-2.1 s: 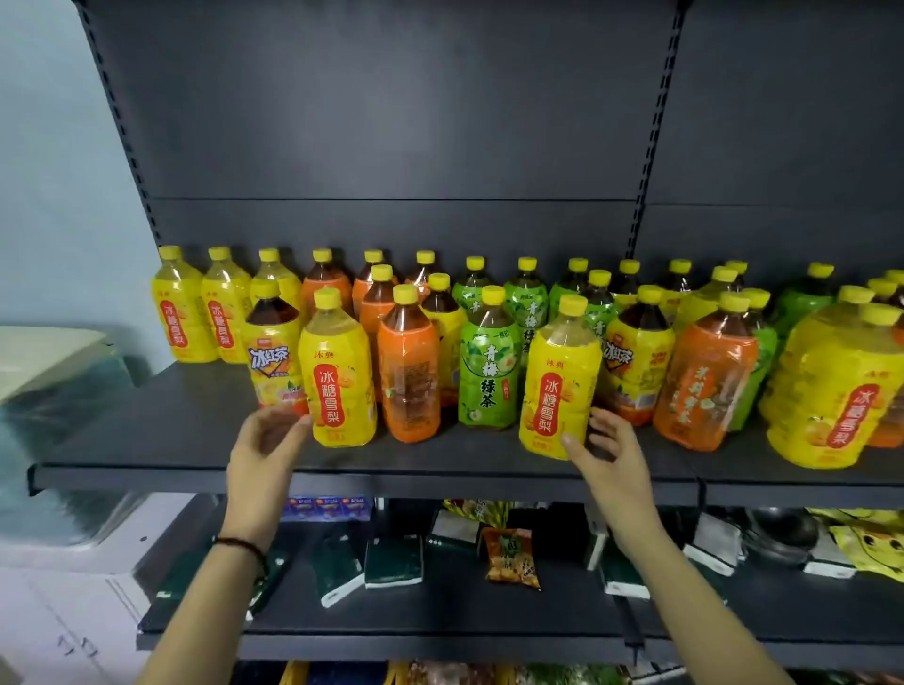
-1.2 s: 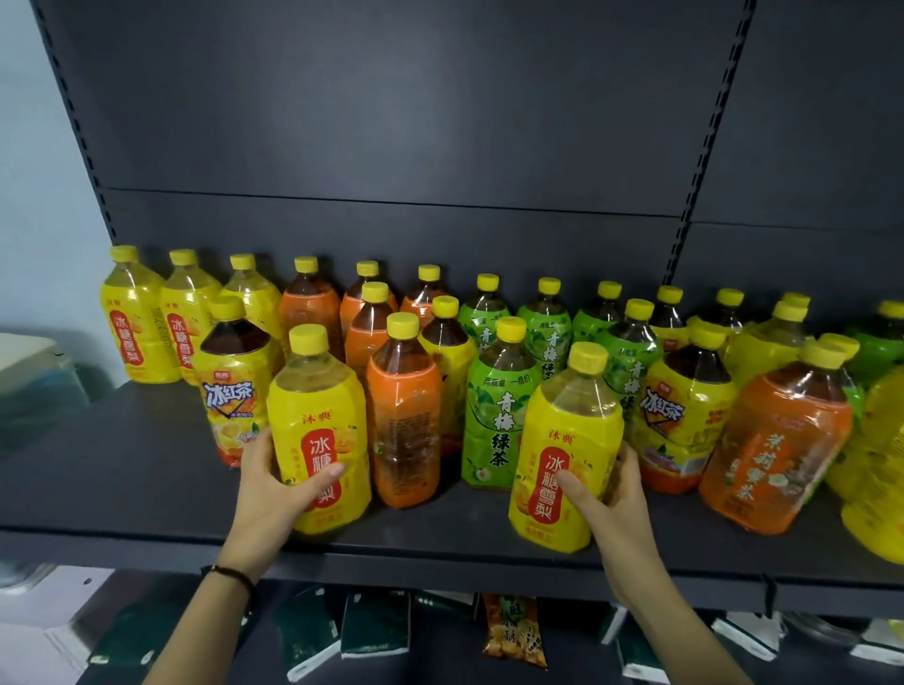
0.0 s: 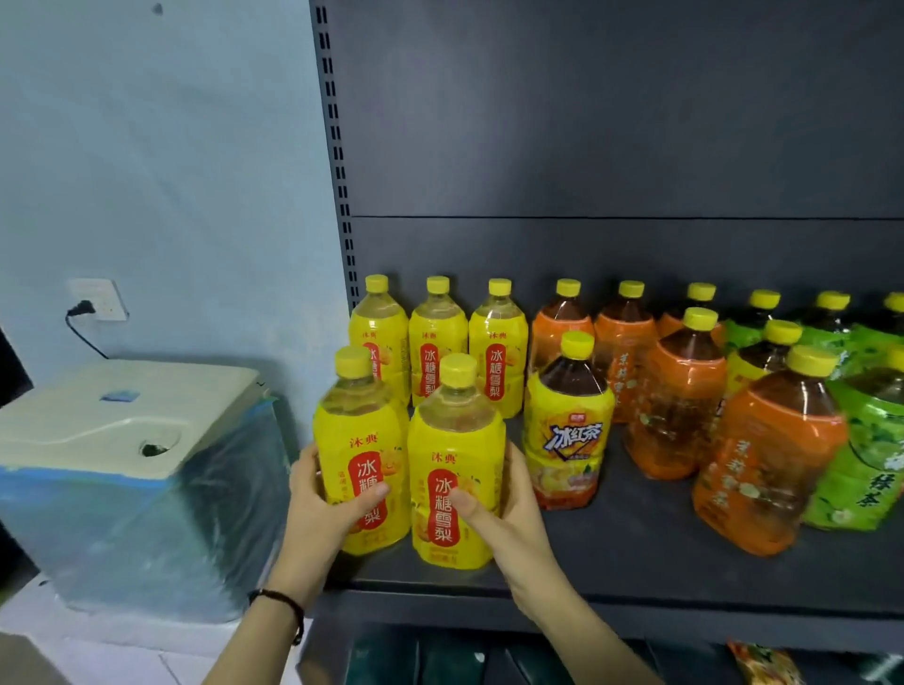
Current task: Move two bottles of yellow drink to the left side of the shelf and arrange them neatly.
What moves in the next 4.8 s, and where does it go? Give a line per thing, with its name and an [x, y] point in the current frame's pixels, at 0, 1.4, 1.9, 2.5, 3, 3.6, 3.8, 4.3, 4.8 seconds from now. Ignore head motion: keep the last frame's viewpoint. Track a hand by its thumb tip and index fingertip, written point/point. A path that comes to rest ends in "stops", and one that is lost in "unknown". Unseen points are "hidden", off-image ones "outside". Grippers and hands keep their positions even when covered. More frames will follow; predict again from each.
yellow pear drink bottle: [363, 456] [372, 375] stops
yellow pear drink bottle: [456, 470] [438, 371] stops
iced black tea bottle with yellow label: [569, 427] [569, 427] [569, 427] [567, 426] [522, 434] [482, 418] [485, 415] [486, 415] [499, 414]
orange jasmine tea bottle: [770, 456] [770, 456] [770, 456] [765, 453] [651, 440] [566, 381] stops
orange jasmine tea bottle: [679, 401] [679, 401] [679, 401] [679, 401] [679, 401] [679, 401] [685, 392] [653, 397] [640, 385]
left hand: [390, 495]/[345, 437] [360, 418]/[343, 402] [443, 503]/[436, 464] [599, 450]/[523, 396] [550, 461]/[478, 410] [507, 443]/[445, 401] [510, 441]/[449, 401] [512, 439]/[452, 401] [523, 442]/[463, 398]
right hand: [444, 496]/[478, 430] [462, 421]/[462, 415] [546, 521]/[550, 493] [755, 490]/[815, 431] [662, 474]/[690, 402] [610, 409]/[618, 383] [650, 417]/[711, 395] [643, 411]/[685, 366] [645, 397]/[666, 373]

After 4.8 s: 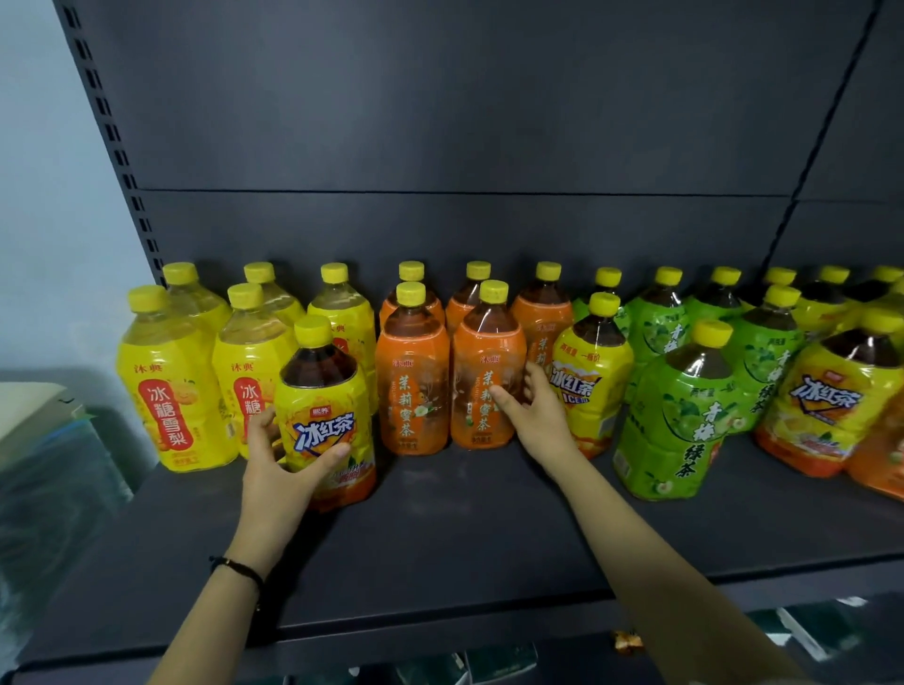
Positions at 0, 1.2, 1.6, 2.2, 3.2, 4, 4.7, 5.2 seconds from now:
iced black tea bottle with yellow label: [323, 419] [378, 442] [457, 471] [780, 476] [784, 424] [773, 428] stops
iced black tea bottle with yellow label: [589, 377] [556, 408] [610, 464] outside [893, 442] stops
left hand: [346, 449]/[286, 403] [407, 476]/[369, 427] [494, 514]/[443, 444] [854, 520]/[731, 449] [828, 453]/[768, 423] outside outside outside
right hand: [491, 385]/[517, 357] [535, 396]/[594, 348] [594, 455]/[653, 395] outside outside outside outside outside

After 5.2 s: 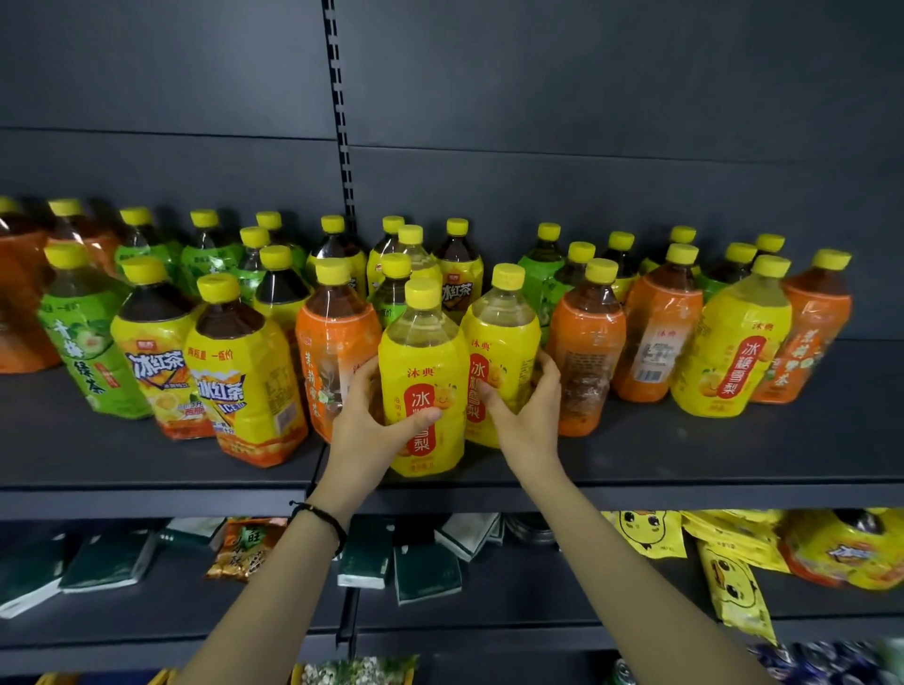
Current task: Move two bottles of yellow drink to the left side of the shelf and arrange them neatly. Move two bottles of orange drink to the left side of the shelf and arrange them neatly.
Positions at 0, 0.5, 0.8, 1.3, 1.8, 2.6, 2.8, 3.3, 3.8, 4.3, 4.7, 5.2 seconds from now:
green plum tea bottle: [89, 336] [89, 336] [89, 336] [89, 336] [89, 336] [89, 336] [89, 336] [89, 336] [89, 336] [89, 336] [89, 336] [118, 339]
yellow pear drink bottle: [424, 384] [384, 427] [147, 469] outside outside outside outside outside outside outside outside hidden
yellow pear drink bottle: [499, 360] [480, 422] [235, 451] outside outside outside outside outside outside outside hidden hidden
left hand: [440, 411]/[393, 353] [381, 465]/[343, 391] [58, 529]/[56, 434] outside outside outside outside outside outside outside outside [106, 370]/[98, 318]
right hand: [474, 384]/[532, 351] [444, 462]/[503, 405] [122, 519]/[277, 420] outside outside outside outside outside outside outside/[23, 420] [121, 406]/[170, 378] [156, 391]/[281, 357]

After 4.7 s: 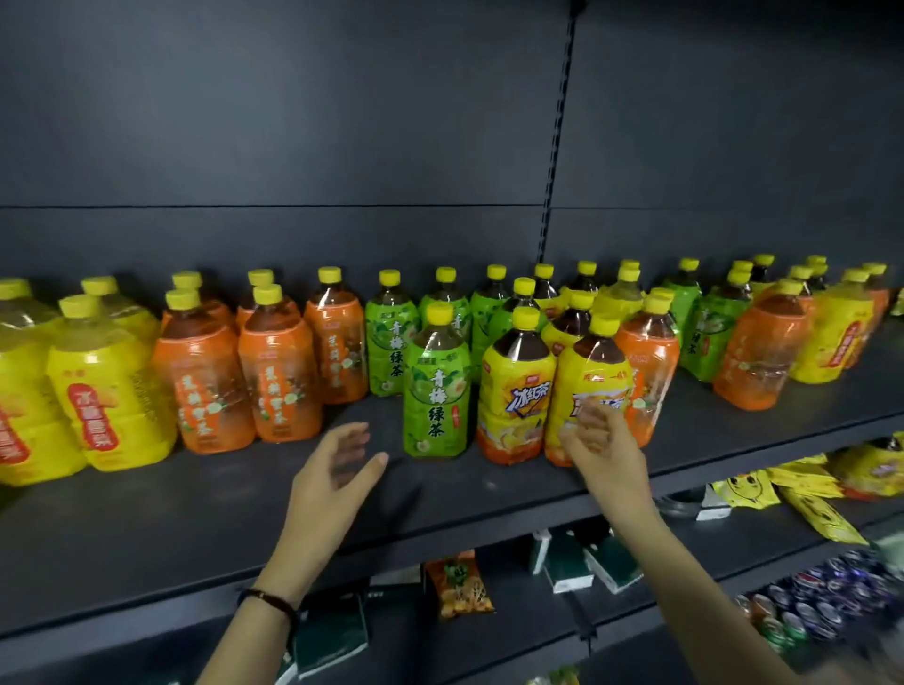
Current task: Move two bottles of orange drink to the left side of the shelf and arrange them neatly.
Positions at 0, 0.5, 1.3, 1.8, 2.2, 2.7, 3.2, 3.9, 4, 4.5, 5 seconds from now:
iced black tea bottle with yellow label: [516, 393] [516, 393] [515, 392] [567, 411] [597, 408] [592, 402] [597, 397] [596, 399] [590, 400] [592, 400] [574, 401]
iced black tea bottle with yellow label: [590, 393] [589, 397] [584, 401] [653, 419] [715, 383] [681, 345] [675, 326] stops
green plum tea bottle: [436, 387] [438, 386] [473, 344] stops
green plum tea bottle: [670, 346] [670, 346] [670, 346] [670, 346] [670, 346] [670, 346] [669, 347] [728, 369] stops
orange jasmine tea bottle: [646, 370] [646, 370] [646, 370] [646, 370] [646, 370] [646, 370] [646, 370] [646, 370] [646, 370] [647, 371] [694, 381]
left hand: [383, 457]/[372, 427] [453, 412]/[405, 370] [548, 387]/[489, 348] [604, 409]/[551, 366] [639, 405]/[581, 364] [625, 396]/[583, 360] [634, 398]/[580, 359] [634, 392]/[576, 360] [620, 396]/[568, 361] [630, 393]/[561, 362] [605, 399]/[542, 363]
right hand: [559, 428]/[578, 400] [578, 411]/[609, 377] [581, 419]/[611, 377] [657, 441]/[682, 399] [720, 391]/[740, 368] [686, 353]/[712, 341] [679, 346]/[674, 325] [748, 357]/[747, 340] [751, 353]/[750, 340] [646, 387]/[672, 338] [699, 399]/[738, 345]

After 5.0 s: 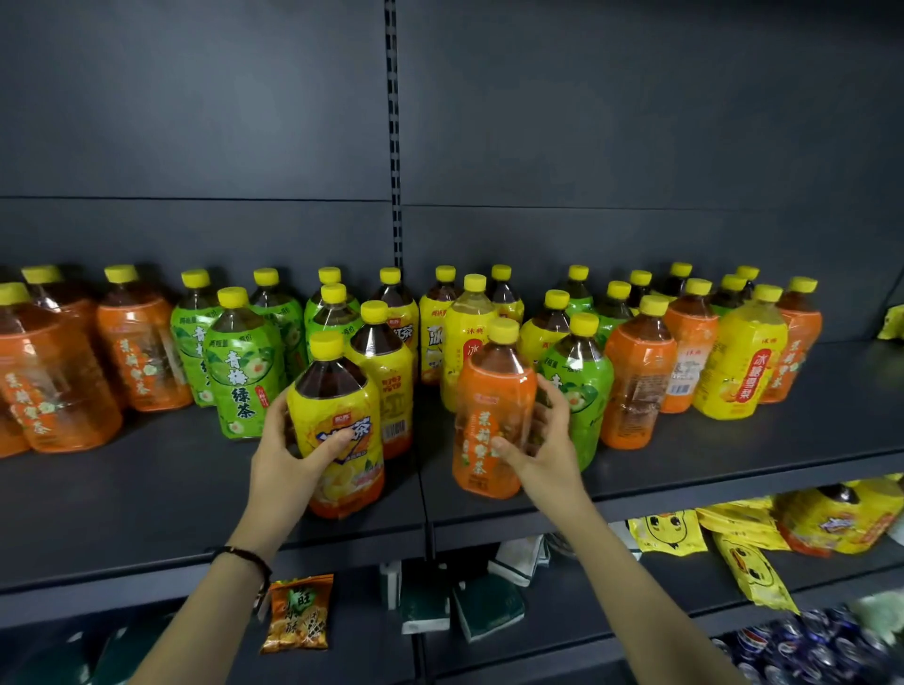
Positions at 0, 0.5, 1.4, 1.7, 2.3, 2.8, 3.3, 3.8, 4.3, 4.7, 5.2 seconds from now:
iced black tea bottle with yellow label: [336, 432] [270, 430] [253, 420] stops
orange jasmine tea bottle: [494, 415] [401, 427] [342, 420] stops
yellow pear drink bottle: [468, 332] [468, 332] [468, 332] [468, 332] [490, 343] [486, 354] [508, 395] [556, 453] [224, 619] outside outside
yellow pear drink bottle: [743, 357] [743, 357] [743, 357] [743, 357] [743, 357] [740, 356] [743, 383] [743, 422] [471, 481] [149, 552] outside
left hand: [350, 435]/[304, 385] [276, 430]/[234, 385] [272, 473]/[258, 465] [450, 462]/[442, 447] [508, 339]/[439, 321] [496, 363]/[449, 341] [519, 406]/[464, 377] [584, 455]/[503, 421] [279, 635]/[154, 550] outside outside
right hand: [489, 438]/[533, 376] [396, 453]/[436, 381] [501, 443]/[505, 427] [585, 456]/[586, 432] [706, 384]/[728, 374] [723, 369]/[774, 356] [746, 400]/[775, 388] [776, 431]/[767, 390] [502, 537]/[490, 440] [40, 660]/[156, 506] outside

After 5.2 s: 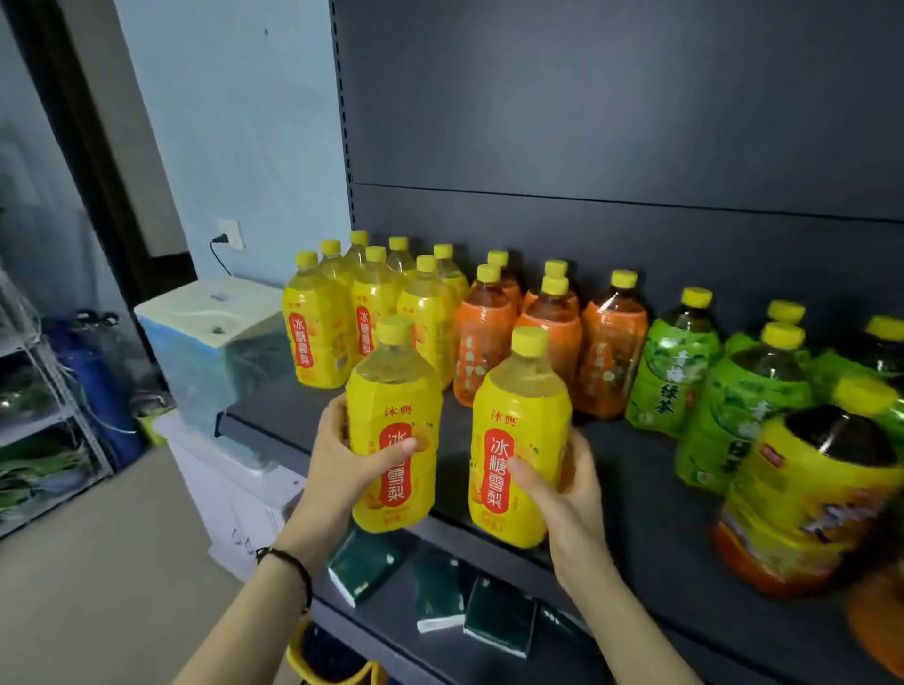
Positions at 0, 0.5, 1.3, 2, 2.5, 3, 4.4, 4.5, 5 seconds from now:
orange jasmine tea bottle: [879, 614] [879, 614] [879, 614] [879, 614] [879, 614] outside outside outside outside
yellow pear drink bottle: [393, 431] [346, 349] [344, 330] [327, 327] hidden hidden hidden hidden hidden
yellow pear drink bottle: [518, 443] [434, 372] [426, 358] [416, 363] [416, 363] hidden hidden hidden hidden
left hand: [418, 450]/[367, 394] [356, 361]/[324, 332] [329, 355]/[292, 327] [362, 403]/[360, 395] [676, 598]/[676, 562] outside outside outside outside
right hand: [506, 470]/[543, 414] [404, 379]/[447, 345] [378, 360]/[427, 344] [469, 419]/[477, 419] outside outside outside outside unknown

